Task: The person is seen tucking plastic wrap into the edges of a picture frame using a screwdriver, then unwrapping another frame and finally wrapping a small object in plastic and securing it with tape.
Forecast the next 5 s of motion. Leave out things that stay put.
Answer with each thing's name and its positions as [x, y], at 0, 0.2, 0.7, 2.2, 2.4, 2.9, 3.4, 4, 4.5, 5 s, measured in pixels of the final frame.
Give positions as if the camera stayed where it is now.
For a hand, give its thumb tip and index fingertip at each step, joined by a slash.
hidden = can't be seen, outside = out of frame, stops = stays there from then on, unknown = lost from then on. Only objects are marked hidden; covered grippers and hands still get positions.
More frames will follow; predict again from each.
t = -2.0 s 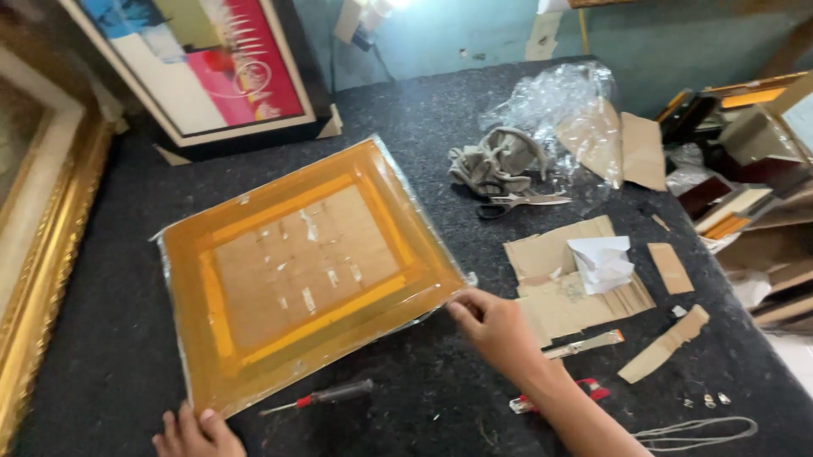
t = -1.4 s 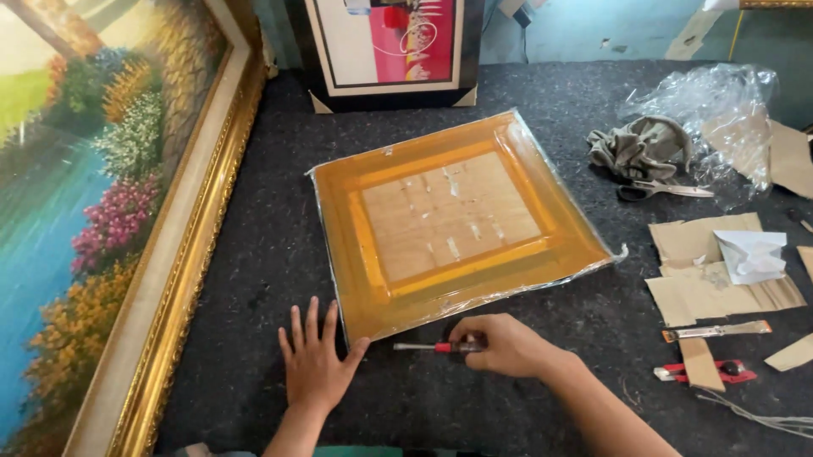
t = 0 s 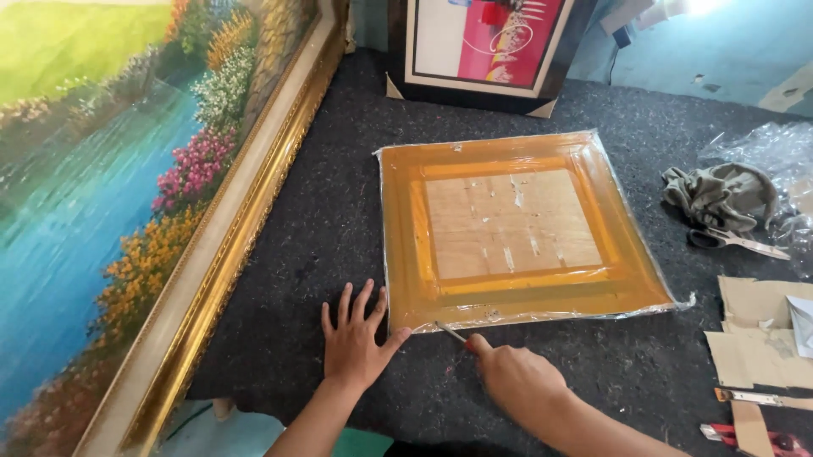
red and clear handled screwdriver: [470, 343] [478, 345] [473, 346] [480, 363] stops
left hand: [410, 329]/[386, 292] [411, 327]/[386, 292] [408, 328]/[384, 291] [407, 327]/[383, 289] [407, 326]/[384, 289] [407, 326]/[383, 288] [414, 340]/[383, 291] [388, 321]/[380, 301] [453, 350]/[445, 327] [646, 374]/[632, 346]
right hand: [488, 363]/[476, 345] [473, 355]/[483, 357] [467, 358]/[488, 369] [432, 315]/[437, 315] [429, 314]/[436, 311] [440, 307]/[448, 309] [486, 306]/[493, 318] [557, 355]/[554, 351] [661, 374]/[661, 368] outside

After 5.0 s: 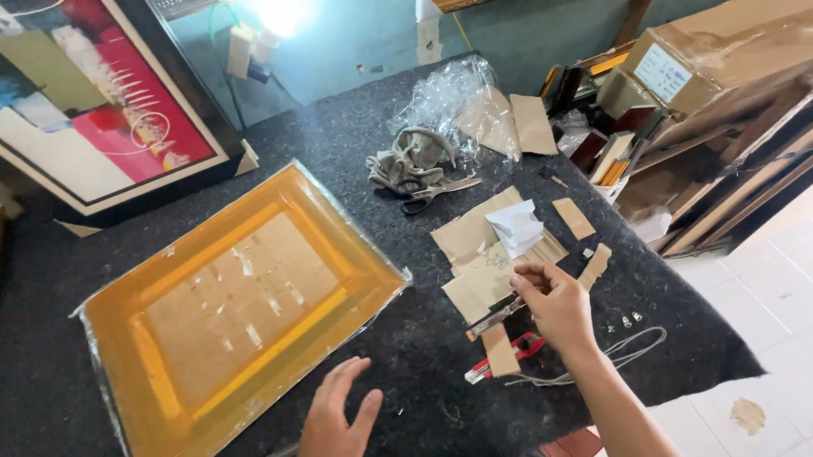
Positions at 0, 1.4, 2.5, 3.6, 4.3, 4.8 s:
black picture frame with taped back and abstract art: [241, 305] [241, 305] [240, 308] [222, 315] stops
red and clear handled screwdriver: [287, 449] [287, 449] [287, 449] [308, 343] [295, 335] [300, 342]
clear plastic wrap sheet: [311, 364] [311, 364] [298, 390] [302, 396] stops
left hand: [375, 389]/[368, 362] [286, 441]/[255, 411] [284, 414]/[279, 413] outside/[222, 431] [292, 437]/[254, 409] [293, 435]/[252, 407]
right hand: [517, 279]/[515, 274] [315, 380]/[294, 374] [289, 396]/[296, 393] [292, 383]/[289, 368] [254, 371]/[261, 361] [248, 378]/[256, 376]

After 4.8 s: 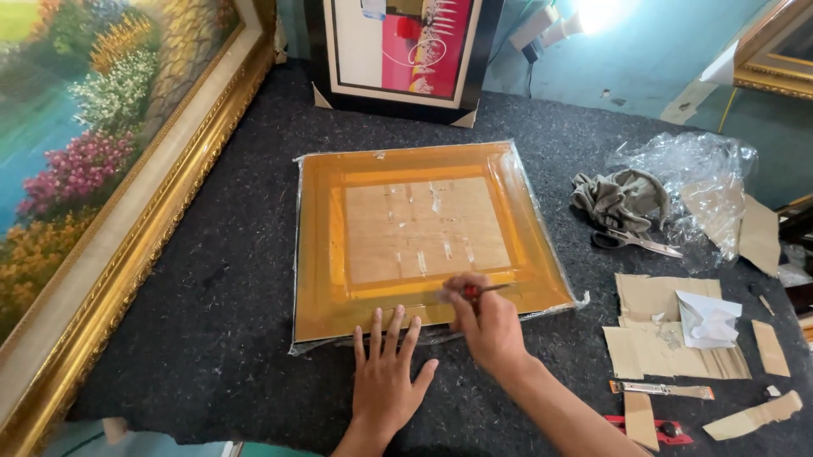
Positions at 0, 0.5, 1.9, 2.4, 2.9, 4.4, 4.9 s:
red and clear handled screwdriver: [470, 292] [454, 289] [471, 345] [470, 342] [470, 340] [458, 370] [466, 366]
left hand: [437, 362]/[419, 319] [438, 364]/[416, 321] [436, 362]/[428, 320] [434, 359]/[425, 320] [433, 359]/[424, 319] [408, 356]/[417, 331] [423, 354]/[421, 334]
right hand: [453, 295]/[450, 297] [444, 299]/[451, 300] [470, 357]/[471, 340] [473, 353]/[473, 340] [474, 352]/[473, 337] [456, 380]/[459, 364] [485, 335]/[477, 326]

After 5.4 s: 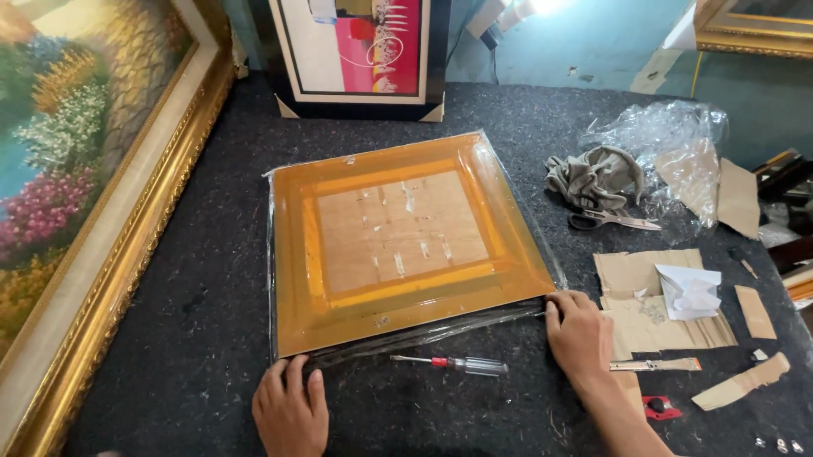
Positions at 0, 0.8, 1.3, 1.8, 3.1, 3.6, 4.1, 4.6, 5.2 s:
black picture frame with taped back and abstract art: [399, 231] [402, 230] [405, 230] [389, 219] [179, 183] [156, 198] [112, 219] [119, 200] [217, 137]
clear plastic wrap sheet: [426, 338] [424, 338] [429, 331] [402, 323] [358, 167] [366, 147] [372, 202] [420, 188] [454, 233]
left hand: [315, 370]/[304, 359] [294, 348]/[286, 332] [379, 320]/[351, 309] [551, 258]/[517, 203] outside outside outside outside outside
right hand: [551, 303]/[547, 298] [544, 282]/[550, 276] [564, 260]/[560, 269] [567, 206]/[536, 222] [448, 38]/[431, 70] [496, 63]/[480, 68] [524, 113]/[511, 131] [524, 68]/[513, 61] [407, 156]/[417, 103]

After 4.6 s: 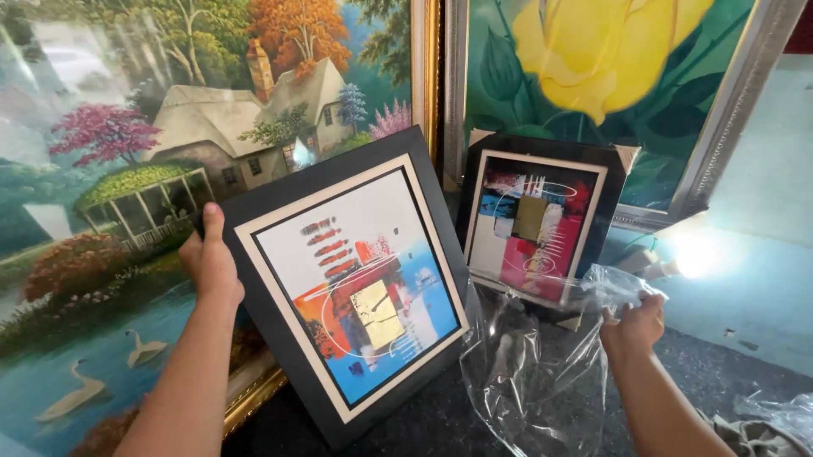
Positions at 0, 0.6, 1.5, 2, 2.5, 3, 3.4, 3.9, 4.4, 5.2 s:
black picture frame with taped back and abstract art: [356, 292] [414, 277] [439, 330] [453, 369] [457, 376] stops
clear plastic wrap sheet: [540, 362] [561, 410] [647, 363] [613, 441] outside outside stops
left hand: [211, 208]/[214, 248] [268, 231]/[289, 237] [479, 334]/[487, 341] [473, 427]/[479, 432] [465, 450]/[486, 447] outside outside outside outside outside
right hand: [646, 301]/[638, 294] [536, 331]/[553, 299] [548, 380]/[544, 362] [613, 416]/[603, 439] outside outside outside outside outside outside

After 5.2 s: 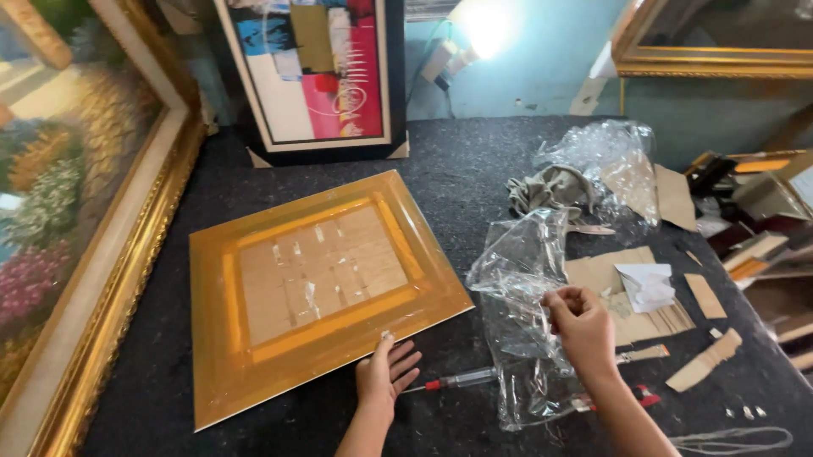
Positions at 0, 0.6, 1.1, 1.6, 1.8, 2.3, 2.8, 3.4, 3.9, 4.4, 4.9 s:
black picture frame with taped back and abstract art: [321, 277] [332, 274] [332, 274] [333, 272] [325, 272] [242, 225] [33, 253] outside outside stops
clear plastic wrap sheet: [526, 311] [526, 311] [526, 311] [526, 311] [526, 311] [526, 311] [526, 311] [526, 311] [526, 311] [513, 306] [432, 264]
left hand: [392, 335]/[400, 340] [442, 321]/[461, 367] [448, 332]/[425, 288] [447, 333]/[421, 304] [437, 346]/[407, 313] [297, 271]/[273, 257] outside outside [435, 291]/[415, 281] [467, 251]/[469, 264] [236, 140]/[252, 136]
right hand: [549, 294]/[549, 303] [645, 309]/[630, 299] [686, 262]/[664, 287] [470, 300]/[470, 285] [479, 281]/[473, 284] [417, 189]/[395, 191] [211, 275]/[194, 303] [361, 274]/[352, 286] [560, 276]/[547, 277] [540, 368]/[572, 335] [500, 270]/[489, 274]

